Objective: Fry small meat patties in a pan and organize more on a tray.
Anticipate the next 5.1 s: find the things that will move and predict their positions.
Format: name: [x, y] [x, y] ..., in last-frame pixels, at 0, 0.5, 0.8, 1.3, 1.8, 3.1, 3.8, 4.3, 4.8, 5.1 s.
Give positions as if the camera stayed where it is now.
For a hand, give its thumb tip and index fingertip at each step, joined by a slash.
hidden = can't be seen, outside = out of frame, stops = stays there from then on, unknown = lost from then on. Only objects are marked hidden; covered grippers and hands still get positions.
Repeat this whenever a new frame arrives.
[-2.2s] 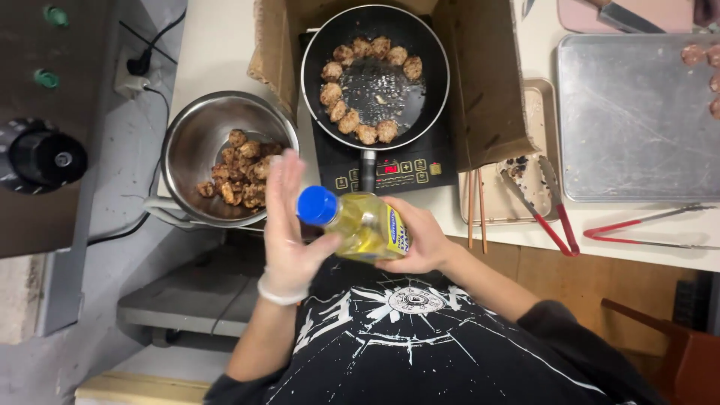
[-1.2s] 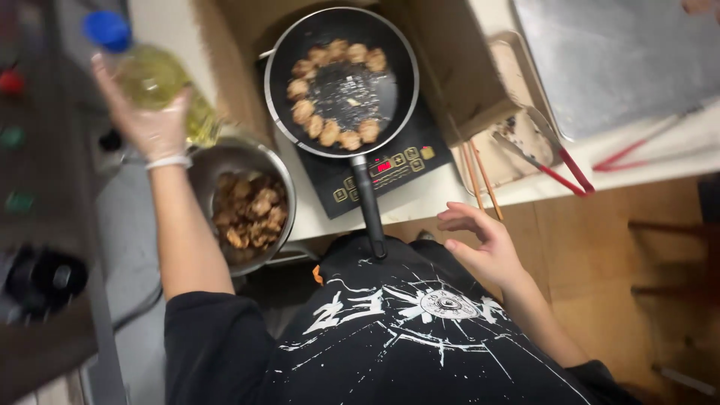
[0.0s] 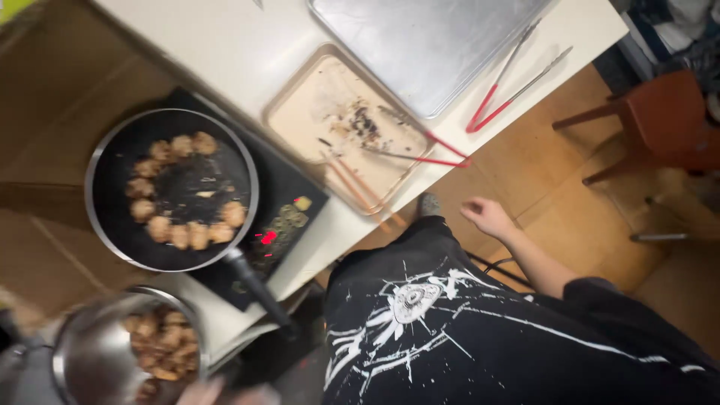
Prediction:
raw pink meat patty: hidden hidden hidden hidden hidden [359, 119] [212, 149] [237, 129] stops
right hand: [462, 209]/[464, 201] [559, 184]/[554, 185] [555, 214]/[550, 216] [580, 113]/[575, 111] outside [473, 50]/[464, 58] [384, 112]/[379, 117] [404, 124]/[400, 127] [470, 147]/[465, 149] [514, 131]/[505, 134]

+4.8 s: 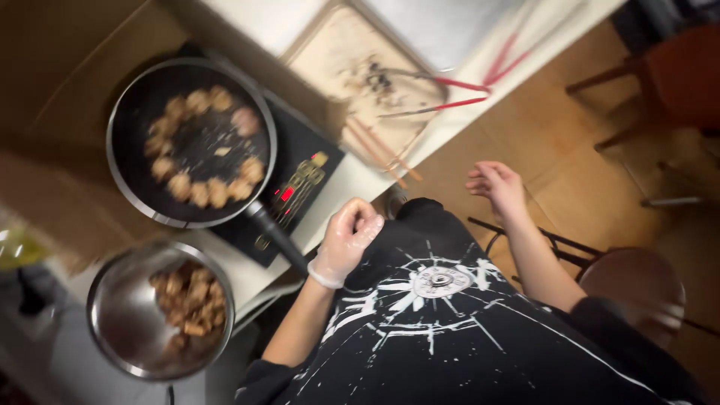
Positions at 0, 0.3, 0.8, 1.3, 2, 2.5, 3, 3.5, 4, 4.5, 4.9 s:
left hand: [379, 221]/[373, 224] [508, 148]/[506, 135] outside outside outside outside outside outside outside outside outside
right hand: [485, 168]/[480, 168] [539, 155]/[529, 156] [579, 93]/[565, 94] [596, 74]/[583, 76] [591, 53]/[578, 55] [595, 51]/[582, 54] [599, 56]/[586, 59] [595, 58]/[582, 61] [590, 56]/[577, 60] [598, 45]/[584, 47] [603, 39]/[589, 43]

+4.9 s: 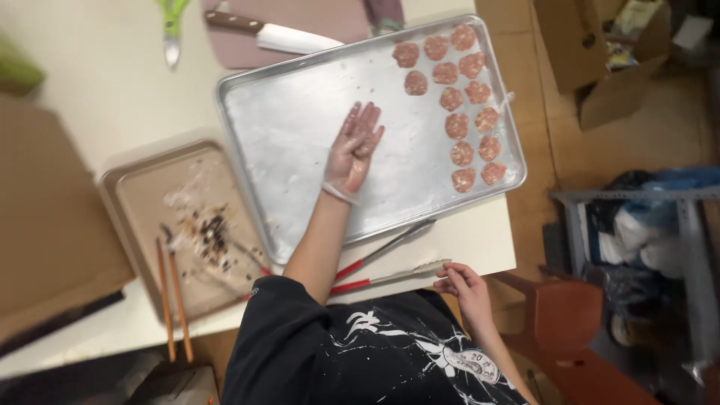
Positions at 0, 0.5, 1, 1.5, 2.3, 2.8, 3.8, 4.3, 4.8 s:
raw pink meat patty: [360, 141] [235, 288] [54, 375] [47, 323] [40, 265] [40, 265] [40, 265] [40, 265] [32, 274]
pair of wooden chopsticks: [173, 298] [173, 298] [173, 298] [173, 298] [173, 298] [173, 298] [168, 323] outside [23, 295]
left hand: [363, 132]/[357, 102] [204, 292]/[214, 253] outside outside outside outside outside outside outside
right hand: [452, 272]/[444, 267] [379, 291]/[373, 288] [274, 292]/[273, 289] [223, 295]/[222, 290] [174, 330]/[182, 319] [124, 359]/[133, 350] [180, 341]/[176, 334] outside outside/[16, 293]

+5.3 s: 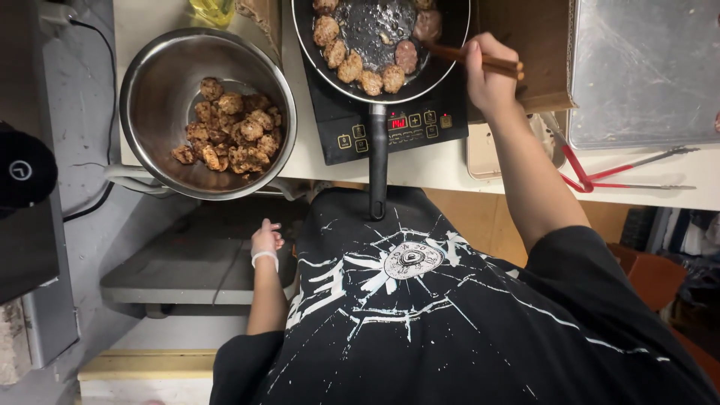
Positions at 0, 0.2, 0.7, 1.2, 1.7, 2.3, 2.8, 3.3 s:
raw pink meat patty: [428, 26] [428, 26] [428, 26] [428, 26] [428, 26] outside [438, 10] [429, 11]
raw pink meat patty: [406, 55] [409, 53] [419, 44] [421, 52] [422, 44] [445, 26] [429, 41] [416, 43]
pair of wooden chopsticks: [472, 60] [469, 57] [464, 64] [475, 54] [505, 125] [578, 160] [568, 145] [561, 141]
black frying pan: [381, 20] [381, 20] [381, 20] [381, 20] [381, 20] outside outside [393, 5]
left hand: [266, 218]/[279, 226] [266, 217]/[279, 225] [265, 215]/[278, 222] [265, 214]/[278, 222] [304, 200]/[313, 209] [405, 119]/[413, 143] [394, 150]/[405, 165] [386, 165]/[381, 171]
right hand: [474, 42]/[467, 54] [474, 40]/[467, 52] [461, 45]/[457, 56] [478, 39]/[469, 52] [531, 118]/[515, 121] [624, 165]/[595, 167] [612, 146]/[587, 150] [607, 140]/[580, 144]

